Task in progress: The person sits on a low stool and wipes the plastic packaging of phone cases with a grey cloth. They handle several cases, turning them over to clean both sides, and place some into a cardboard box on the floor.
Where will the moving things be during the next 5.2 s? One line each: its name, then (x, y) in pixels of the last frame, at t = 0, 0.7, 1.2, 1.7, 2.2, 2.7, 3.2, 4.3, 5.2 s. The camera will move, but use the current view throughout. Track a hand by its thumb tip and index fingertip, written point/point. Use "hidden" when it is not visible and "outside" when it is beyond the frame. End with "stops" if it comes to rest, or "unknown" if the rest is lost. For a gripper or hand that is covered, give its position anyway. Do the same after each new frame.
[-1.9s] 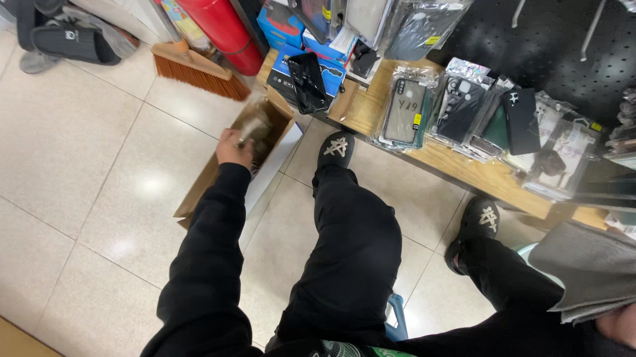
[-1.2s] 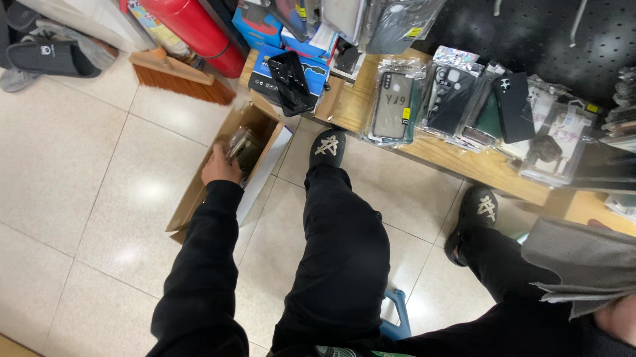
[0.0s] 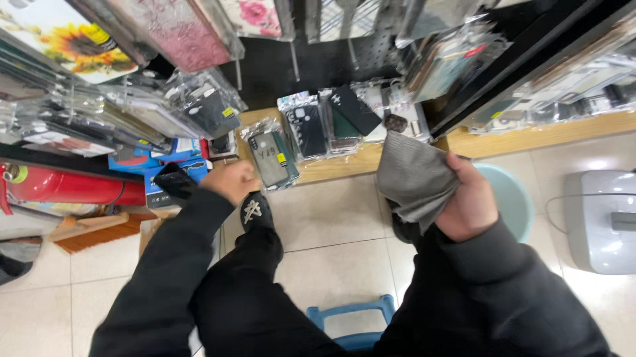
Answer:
grey cleaning cloth: (415, 178) (449, 170) (443, 179) (437, 172) (419, 171) (388, 111) (317, 211) (318, 200) (311, 222)
bagged translucent phone case marked Y19: (266, 156) (261, 152) (247, 159) (264, 158) (343, 198) (330, 156) (286, 143) (296, 132) (256, 136)
left hand: (254, 180)/(245, 170) (271, 167)/(253, 164) (252, 168)/(236, 163) (272, 172)/(258, 162) (347, 218)/(332, 172) (325, 178)/(320, 141) (257, 162)/(281, 131) (264, 160)/(290, 127) (237, 157)/(215, 123)
right hand: (453, 149)/(421, 148) (498, 145)/(462, 137) (487, 156)/(459, 145) (476, 143)/(450, 145) (450, 164)/(433, 157) (383, 151)/(373, 96) (295, 268)/(272, 219) (310, 256)/(285, 205) (329, 252)/(289, 212)

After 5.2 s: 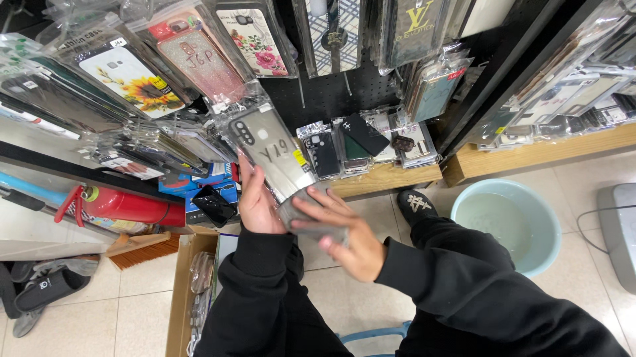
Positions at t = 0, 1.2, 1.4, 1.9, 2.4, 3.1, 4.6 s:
grey cleaning cloth: (311, 213) (334, 209) (343, 197) (353, 193) (332, 225) (374, 164) (313, 210)
bagged translucent phone case marked Y19: (272, 152) (247, 157) (269, 155) (291, 159) (292, 162) (291, 162) (283, 155)
left hand: (256, 167)/(241, 143) (224, 159)/(236, 134) (262, 164)/(259, 142) (315, 176)/(311, 160) (315, 178)/(305, 158) (297, 174)/(276, 151) (266, 174)/(279, 150)
right hand: (324, 236)/(294, 208) (345, 197)/(332, 192) (363, 153)/(333, 157) (360, 160)/(346, 157) (331, 190)/(322, 193) (385, 157)/(352, 136) (310, 254)/(286, 222)

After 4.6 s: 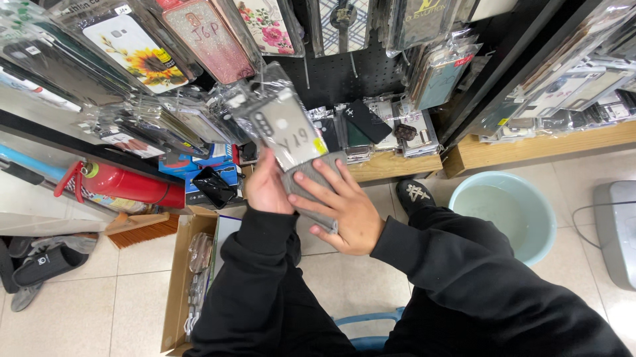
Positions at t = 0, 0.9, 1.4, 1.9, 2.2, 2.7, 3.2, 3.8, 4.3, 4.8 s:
grey cleaning cloth: (316, 188) (345, 148) (316, 213) (326, 182) (328, 223) (329, 147) (306, 211) (359, 173) (356, 189) (355, 177)
bagged translucent phone case marked Y19: (287, 134) (332, 186) (287, 144) (305, 141) (265, 157) (328, 193) (267, 147) (297, 138) (309, 148) (295, 139)
left hand: (270, 152)/(283, 130) (327, 159)/(337, 133) (283, 149)/(271, 126) (304, 161)/(288, 134) (243, 138)/(268, 141) (316, 159)/(340, 142) (251, 147)/(261, 109) (313, 158)/(307, 140) (323, 170)/(325, 161) (309, 159)/(289, 136)
right hand: (311, 231)/(289, 199) (354, 178)/(330, 129) (326, 236)/(301, 195) (333, 208)/(311, 163) (341, 204)/(291, 202) (334, 186)/(315, 131) (320, 242)/(289, 207) (363, 145)/(356, 144) (366, 148)/(349, 149) (362, 136)/(345, 140)

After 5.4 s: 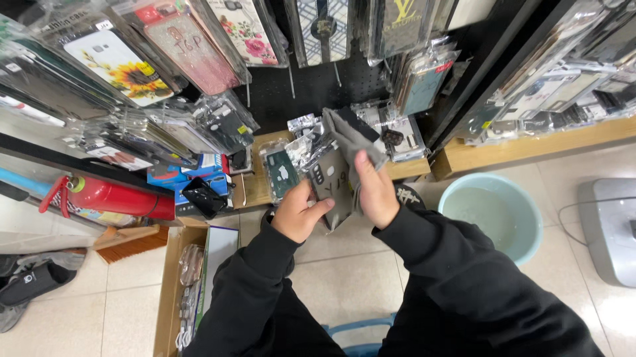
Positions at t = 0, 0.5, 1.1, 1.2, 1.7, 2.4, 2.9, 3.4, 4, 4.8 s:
grey cleaning cloth: (351, 142) (338, 196) (334, 204) (351, 182) (354, 151) (327, 151) (296, 206) (323, 206) (317, 223) (319, 190)
bagged translucent phone case marked Y19: (329, 178) (262, 151) (285, 152) (292, 152) (331, 186) (326, 203) (278, 157) (243, 163) (258, 152) (328, 226)
left hand: (324, 203)/(320, 191) (270, 166)/(262, 153) (298, 170)/(291, 158) (305, 174)/(299, 162) (329, 196)/(319, 167) (318, 180)/(317, 155) (261, 165)/(282, 145) (220, 162)/(228, 138) (264, 169)/(235, 151) (327, 215)/(331, 184)
right hand: (349, 144)/(335, 124) (346, 164)/(340, 170) (336, 159)/(328, 166) (355, 135)/(338, 139) (354, 134)/(348, 124) (324, 189)/(305, 141) (293, 245)/(270, 212) (332, 183)/(320, 182) (329, 192)/(310, 196) (332, 233)/(304, 195)

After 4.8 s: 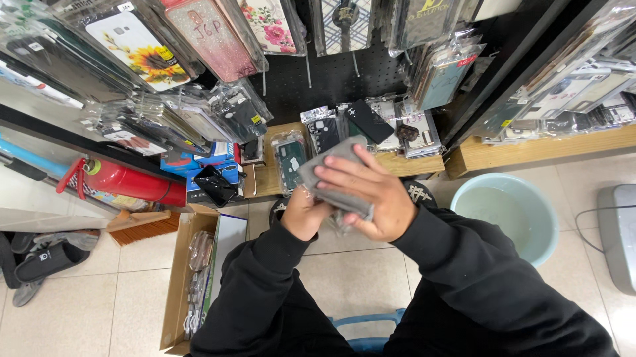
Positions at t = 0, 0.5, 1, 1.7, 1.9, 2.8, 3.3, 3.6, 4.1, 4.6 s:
grey cleaning cloth: (336, 178) (339, 176) (360, 159) (335, 174) (356, 159) (365, 160) (340, 182) (343, 179) (332, 181) (332, 176)
bagged translucent phone case marked Y19: (341, 216) (335, 212) (339, 206) (340, 218) (336, 206) (345, 211) (349, 230) (346, 223) (342, 232) (341, 227)
left hand: (340, 205)/(345, 174) (336, 201)/(347, 175) (339, 202)/(344, 165) (337, 203)/(336, 163) (325, 199)/(319, 157) (342, 199)/(332, 157) (342, 209)/(337, 165) (338, 207)/(333, 161) (339, 195)/(329, 155) (337, 206)/(334, 169)
right hand: (348, 223)/(319, 183) (353, 217)/(327, 184) (362, 204)/(331, 164) (343, 207)/(320, 173) (367, 170)/(347, 146) (363, 151)/(355, 143) (339, 208)/(315, 186) (346, 196)/(323, 179) (333, 210)/(312, 173) (337, 211)/(313, 185)

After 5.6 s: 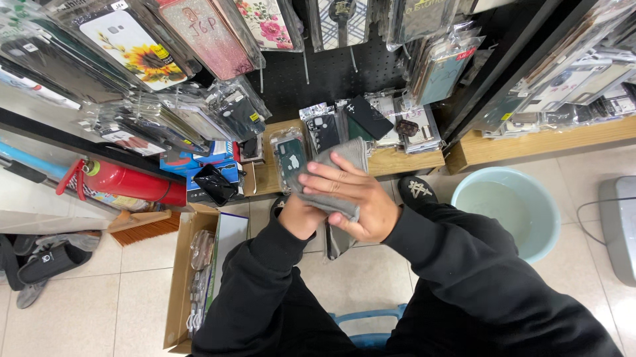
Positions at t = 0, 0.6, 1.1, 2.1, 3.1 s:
grey cleaning cloth: (335, 178) (364, 164) (337, 168) (350, 158) (332, 178)
bagged translucent phone case marked Y19: (338, 233) (328, 201) (338, 213) (346, 210) (346, 235)
left hand: (337, 204)/(341, 173) (319, 190)/(311, 148) (326, 195)/(315, 147) (333, 206)/(326, 157) (341, 208)/(340, 163)
right hand: (332, 220)/(303, 188) (379, 149)/(370, 161) (345, 178)/(326, 153) (345, 150)/(338, 138) (331, 215)/(307, 192)

